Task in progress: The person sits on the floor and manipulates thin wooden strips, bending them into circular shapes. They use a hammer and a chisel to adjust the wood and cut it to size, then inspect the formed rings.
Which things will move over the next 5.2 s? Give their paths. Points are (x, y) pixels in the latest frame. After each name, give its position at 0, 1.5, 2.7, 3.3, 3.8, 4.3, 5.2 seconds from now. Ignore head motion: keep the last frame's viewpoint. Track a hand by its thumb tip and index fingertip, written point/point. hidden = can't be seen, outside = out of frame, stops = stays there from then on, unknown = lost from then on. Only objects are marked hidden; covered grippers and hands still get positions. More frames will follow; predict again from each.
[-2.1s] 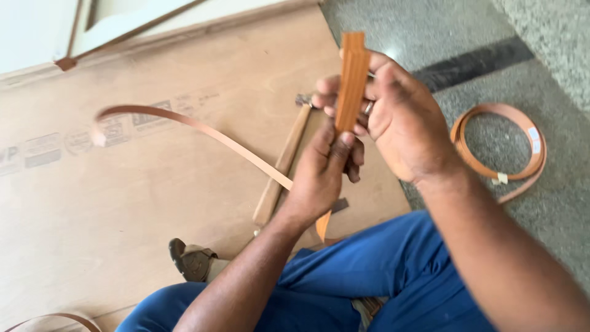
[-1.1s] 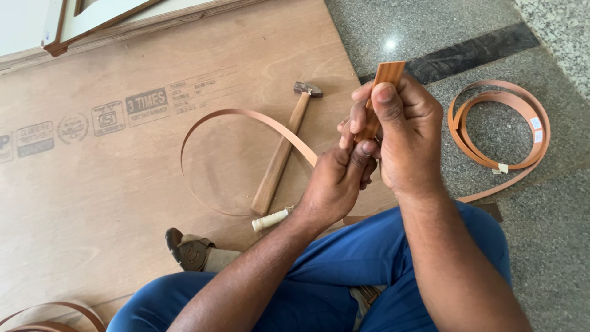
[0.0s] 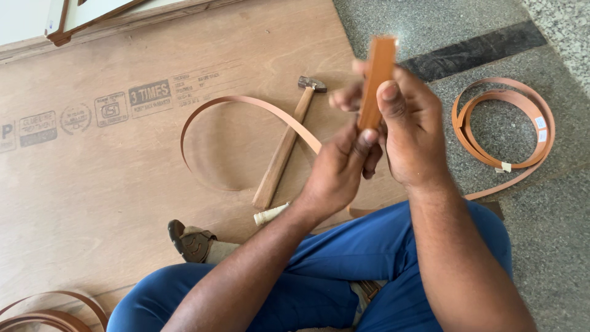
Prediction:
cut wood-grain edging strip: (263, 105) (326, 170) (231, 156) (236, 158) (232, 158) (263, 153) (299, 149)
labelled roll of edging strip: (503, 126) (506, 127) (504, 123) (504, 121) (493, 121) (474, 127) (481, 132)
left hand: (370, 127)/(381, 131) (325, 174)/(313, 170) (128, 180)/(127, 183) (125, 190)/(123, 194) (172, 166)/(179, 171) (302, 177)/(299, 168) (252, 119)/(254, 123)
right hand: (386, 94)/(352, 81) (341, 173)/(345, 172) (402, 138)/(412, 145) (418, 135)/(426, 142) (392, 151)/(374, 125) (244, 126)/(242, 134) (290, 136)/(280, 144)

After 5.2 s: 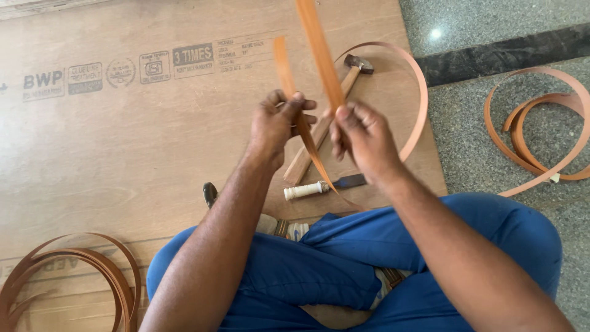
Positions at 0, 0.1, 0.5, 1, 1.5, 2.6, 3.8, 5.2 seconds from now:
cut wood-grain edging strip: (346, 129) (349, 195) (328, 138) (326, 138) (318, 155) (353, 182) (361, 205) (326, 130)
labelled roll of edging strip: (551, 134) (554, 135) (562, 131) (573, 133) (574, 132) (577, 136) (568, 132) (553, 134)
left hand: (299, 94)/(300, 98) (306, 95)/(312, 95) (297, 84)/(312, 90) (294, 84)/(310, 91) (311, 91)/(313, 89) (348, 122)/(364, 132) (367, 135)/(369, 152) (285, 72)/(302, 72)
right hand: (339, 114)/(326, 121) (330, 134)/(318, 144) (328, 137)/(316, 146) (327, 137)/(317, 130) (321, 140)/(323, 138) (366, 100)/(378, 70) (385, 96)/(364, 80) (336, 128)/(320, 150)

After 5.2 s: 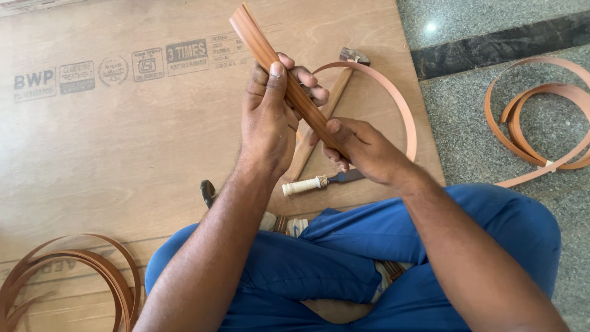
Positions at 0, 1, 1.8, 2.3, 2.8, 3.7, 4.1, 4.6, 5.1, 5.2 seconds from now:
cut wood-grain edging strip: (318, 124) (341, 115) (352, 121) (368, 118) (376, 123) (384, 173) (379, 171) (381, 169) (375, 169) (325, 115)
labelled roll of edging strip: (549, 123) (549, 128) (555, 126) (556, 118) (560, 118) (574, 120) (553, 118) (551, 119) stops
left hand: (274, 65)/(292, 66) (186, 52)/(200, 46) (152, 61)/(165, 55) (102, 79)/(112, 64) (87, 87)/(98, 73) (342, 95)/(352, 93) (350, 100)/(358, 85) (354, 103)/(361, 92) (329, 83)/(340, 81) (297, 71)/(313, 74)
right hand: (329, 123)/(313, 146) (369, 129)/(364, 137) (386, 132)/(391, 143) (445, 127)/(443, 144) (480, 140)/(488, 154) (346, 58)/(326, 38) (351, 64)/(334, 65) (356, 66)/(339, 64) (350, 75)/(322, 65) (335, 90)/(310, 99)

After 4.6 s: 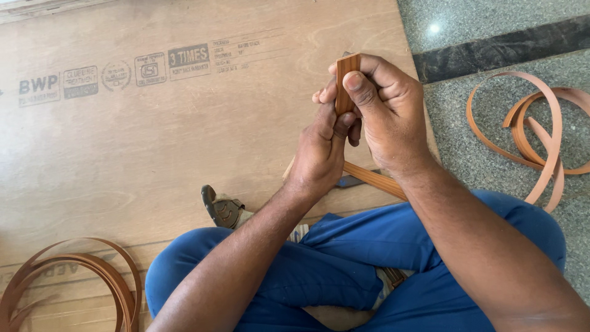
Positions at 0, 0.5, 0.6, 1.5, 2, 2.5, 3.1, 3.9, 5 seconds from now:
cut wood-grain edging strip: (378, 181) (373, 179) (321, 125) (338, 119) (342, 114) (467, 152) (353, 132) (329, 144) (281, 144)
labelled roll of edging strip: (551, 131) (549, 130) (547, 130) (555, 130) (542, 134) (558, 125) (564, 130) (567, 128) (570, 128)
left hand: (350, 112)/(357, 101) (324, 93)/(336, 90) (291, 80)/(308, 84) (235, 72)/(234, 56) (247, 73)/(240, 61) (345, 141)/(345, 120) (253, 122)/(255, 129) (308, 148)/(303, 154) (231, 160)/(241, 160)
right hand: (350, 78)/(333, 75) (345, 86)/(316, 74) (330, 101)/(305, 108) (352, 125)/(355, 144) (358, 122)/(364, 139) (355, 148)/(356, 148) (372, 135)/(381, 146) (345, 143)/(355, 149) (361, 142)/(369, 149)

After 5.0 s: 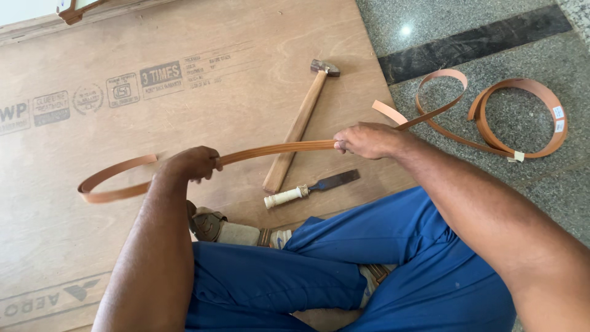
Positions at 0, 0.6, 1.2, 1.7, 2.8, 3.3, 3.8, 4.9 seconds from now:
cut wood-grain edging strip: (258, 151) (215, 164) (171, 160) (153, 176) (123, 181) (120, 187) (126, 184) (138, 176)
labelled roll of edging strip: (520, 118) (514, 118) (510, 118) (497, 121) (471, 123) (466, 125) (471, 121) (472, 122)
left hand: (210, 171)/(220, 170) (289, 153)/(292, 154) (233, 146)/(238, 150) (224, 178)/(223, 179) (197, 175)/(196, 180) (188, 181)/(190, 185) (190, 181)/(193, 183) (187, 174)/(190, 172)
right hand: (335, 144)/(344, 150) (319, 152)/(326, 152) (348, 134)/(353, 136) (323, 153)/(315, 148) (327, 140)/(338, 148) (334, 144)/(339, 147) (331, 142)/(336, 140) (329, 158)/(327, 146)

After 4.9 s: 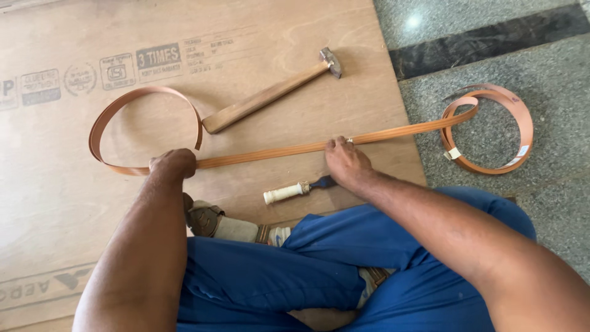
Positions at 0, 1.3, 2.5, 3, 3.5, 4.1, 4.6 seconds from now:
cut wood-grain edging strip: (132, 171) (148, 168) (148, 173) (151, 170) (153, 168) stops
white-handled chisel: (312, 185) (312, 185) (333, 177) (387, 117) (379, 122) stops
left hand: (184, 167)/(187, 165) (292, 161)/(293, 148) (304, 161)/(304, 161) stops
right hand: (335, 158)/(333, 145) (319, 166)/(313, 145) (343, 183)/(329, 174) (385, 122)/(384, 116) (378, 123)/(378, 120) stops

